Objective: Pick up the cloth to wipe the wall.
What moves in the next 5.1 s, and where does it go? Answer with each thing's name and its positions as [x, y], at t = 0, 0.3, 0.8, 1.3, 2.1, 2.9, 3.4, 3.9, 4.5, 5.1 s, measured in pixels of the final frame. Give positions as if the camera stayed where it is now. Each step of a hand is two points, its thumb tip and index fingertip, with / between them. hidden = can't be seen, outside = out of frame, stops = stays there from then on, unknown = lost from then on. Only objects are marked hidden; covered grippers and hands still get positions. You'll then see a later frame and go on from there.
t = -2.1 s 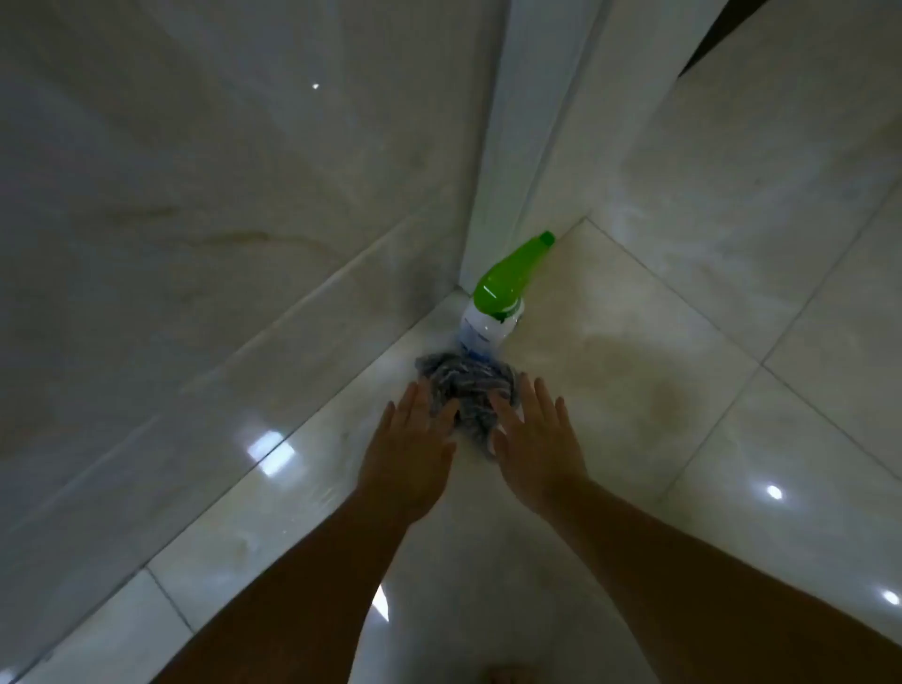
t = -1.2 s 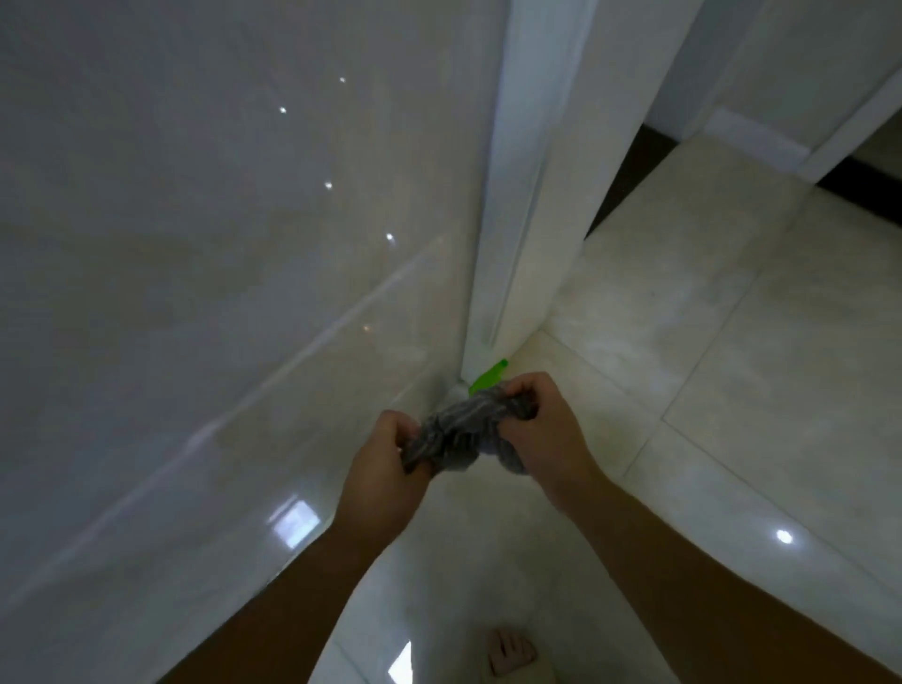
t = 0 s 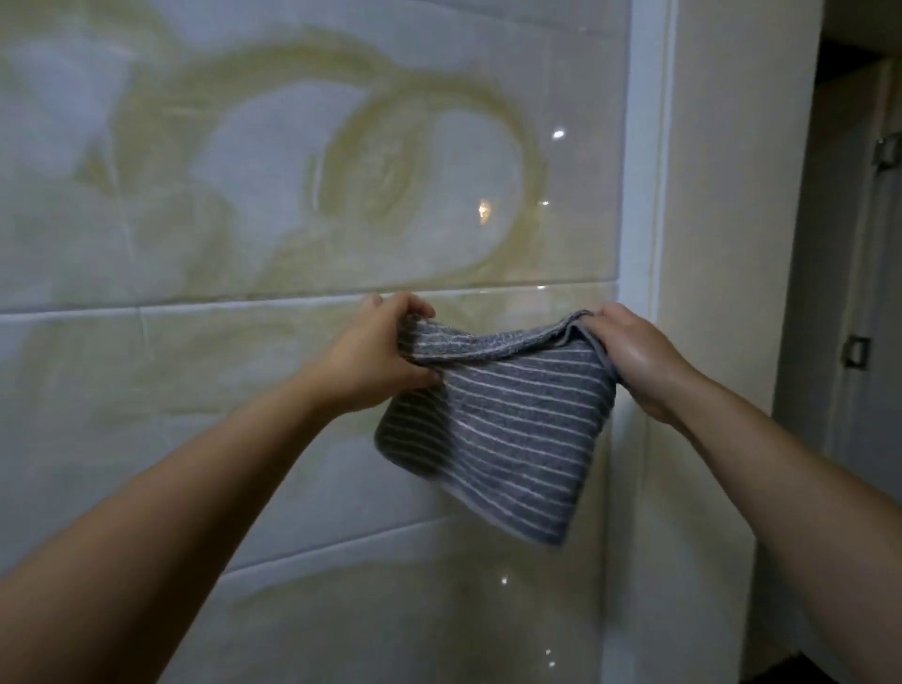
gray striped cloth: [505, 416] [470, 363] [389, 294] [339, 240] [420, 137] [412, 153] [394, 146] [400, 137] [389, 96] [482, 117]
left hand: [435, 366]/[429, 315] [349, 295]/[362, 297] [240, 171]/[270, 188] [215, 172]/[241, 122] [350, 87]/[353, 62] [405, 120]/[372, 43] [309, 97]/[319, 64] [377, 103]/[340, 56] [378, 85]/[357, 6] [481, 108]/[465, 33]
right hand: [572, 318]/[565, 326] [535, 315]/[525, 263] [488, 208]/[494, 216] [479, 201]/[456, 160] [513, 91]/[512, 92] [441, 121]/[490, 113] [442, 133]/[430, 98] [421, 137]/[420, 82] [403, 87]/[412, 25] [499, 115]/[506, 56]

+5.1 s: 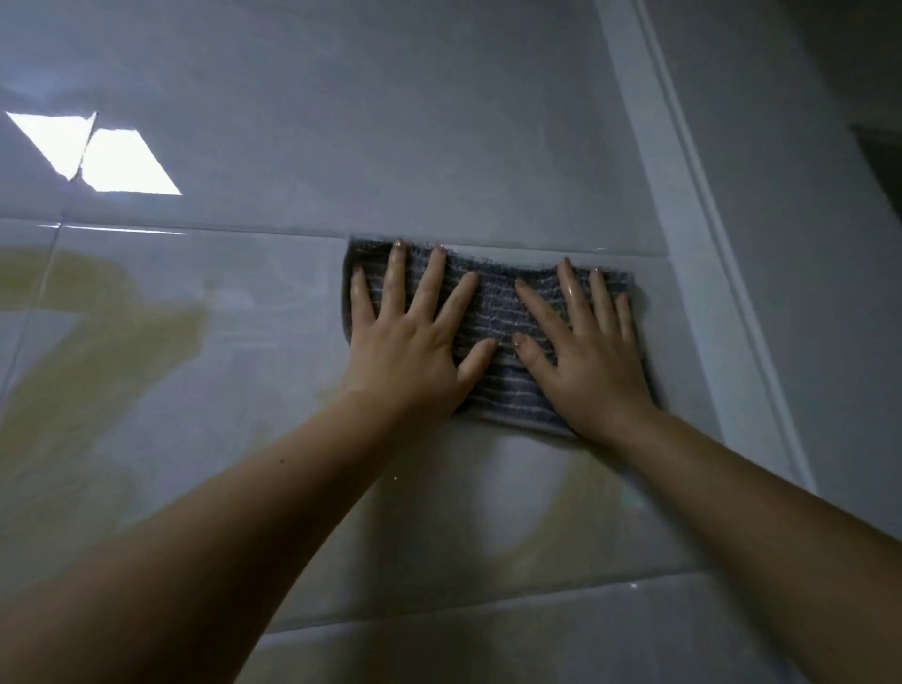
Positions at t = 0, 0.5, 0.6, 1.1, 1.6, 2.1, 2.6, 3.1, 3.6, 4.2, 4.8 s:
gray striped cloth: [500, 341] [546, 275] [550, 292] [478, 322] [279, 333] [208, 293] [204, 297] [167, 459] [194, 487] [393, 457] [566, 399]
left hand: [495, 334]/[470, 262] [546, 276]/[520, 216] [550, 289]/[527, 226] [463, 316]/[444, 244] [243, 332]/[233, 249] [159, 295]/[153, 213] [155, 298]/[145, 218] [127, 447]/[110, 347] [157, 491]/[145, 390] [364, 464]/[343, 373] [557, 406]/[519, 330]
right hand: [521, 338]/[522, 278] [559, 277]/[565, 230] [568, 285]/[573, 237] [489, 322]/[500, 265] [295, 328]/[315, 261] [215, 290]/[251, 230] [221, 283]/[243, 237] [190, 441]/[217, 363] [207, 489]/[238, 405] [415, 453]/[435, 382] [585, 400]/[591, 341]

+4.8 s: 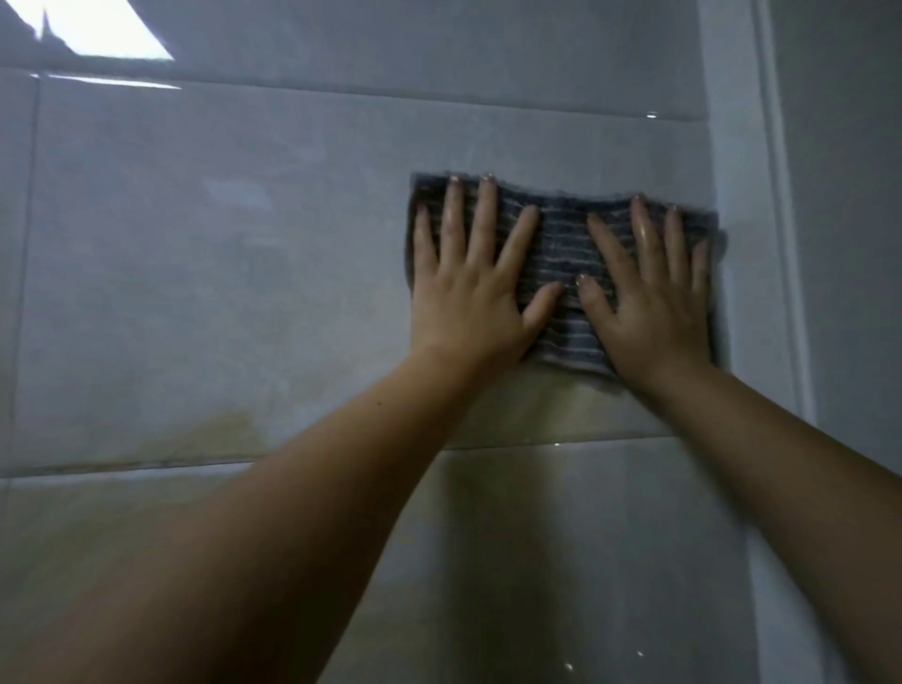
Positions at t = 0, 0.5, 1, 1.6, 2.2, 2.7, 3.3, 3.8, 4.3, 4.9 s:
gray striped cloth: [567, 276] [489, 363] [176, 381] [133, 359] outside outside outside outside outside outside
left hand: [555, 280]/[523, 202] [460, 371]/[438, 287] [139, 387]/[109, 296] [87, 367]/[63, 274] outside outside outside outside outside outside
right hand: [586, 278]/[601, 217] [502, 362]/[520, 294] [198, 371]/[218, 294] [155, 354]/[171, 279] outside outside outside outside outside outside

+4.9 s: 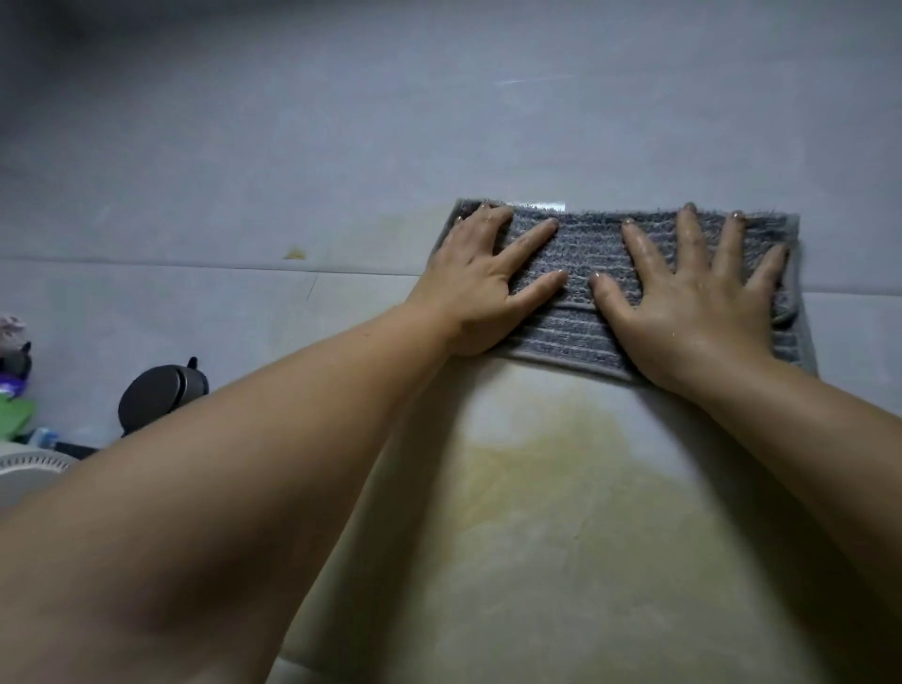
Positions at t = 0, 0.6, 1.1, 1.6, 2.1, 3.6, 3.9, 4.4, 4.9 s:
gray striped cloth: [592, 290] [444, 267] [538, 287] [427, 287] [463, 353] [393, 434] [393, 420] [361, 517] [562, 532]
left hand: [551, 273]/[544, 216] [418, 265]/[413, 214] [510, 283]/[507, 222] [393, 286]/[386, 234] [426, 345]/[418, 280] [353, 443]/[344, 368] [358, 425]/[349, 348] [334, 526]/[332, 439] [517, 527]/[500, 430]
right hand: [594, 272]/[632, 217] [442, 260]/[463, 207] [539, 275]/[564, 217] [422, 275]/[451, 220] [464, 342]/[487, 274] [389, 436]/[415, 363] [389, 418]/[417, 348] [369, 519]/[387, 439] [573, 532]/[582, 442]

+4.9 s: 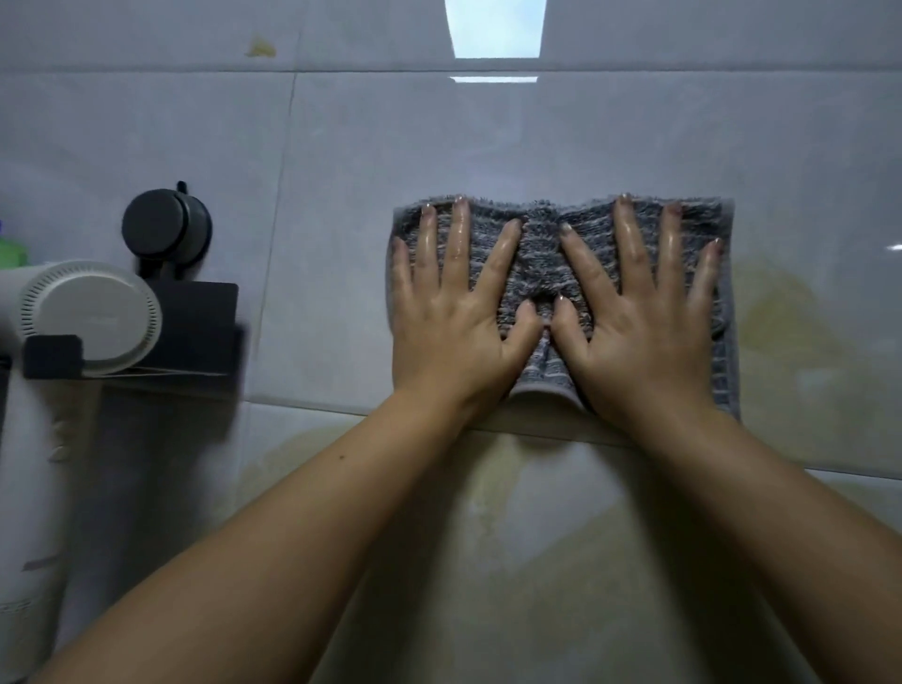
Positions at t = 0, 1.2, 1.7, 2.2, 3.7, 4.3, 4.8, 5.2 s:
gray striped cloth: [554, 302] [839, 252] [676, 361] [418, 372] [877, 457] [641, 511] [399, 511] [298, 562]
left hand: [518, 301]/[501, 225] [814, 257]/[778, 172] [625, 348]/[615, 269] [377, 361]/[360, 288] [828, 444]/[800, 353] [582, 496]/[564, 417] [359, 496]/[347, 420] [265, 555]/[248, 478]
right hand: [564, 299]/[573, 228] [867, 255]/[883, 177] [685, 361]/[714, 288] [430, 368]/[457, 294] [898, 458]/outside [650, 500]/[679, 427] [416, 498]/[443, 430] [313, 552]/[331, 481]

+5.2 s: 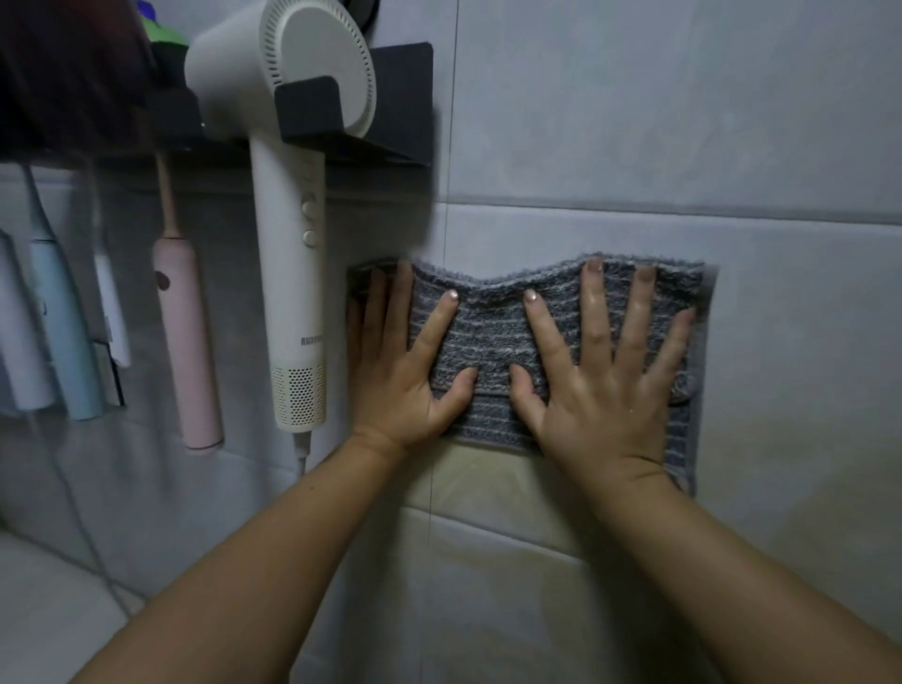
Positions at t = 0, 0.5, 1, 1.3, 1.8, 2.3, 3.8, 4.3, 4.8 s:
gray striped cloth: [507, 364] [521, 497] [634, 361] [629, 473] [788, 425] outside outside outside [638, 444]
left hand: [469, 360]/[448, 287] [497, 475]/[476, 413] [583, 352]/[566, 277] [599, 442]/[599, 370] [732, 404]/[723, 324] outside/[898, 261] outside outside [600, 425]/[594, 352]
right hand: [523, 356]/[542, 287] [545, 497]/[546, 441] [666, 361]/[693, 283] [657, 466]/[659, 399] [820, 428]/[873, 349] outside outside outside [667, 445]/[707, 380]

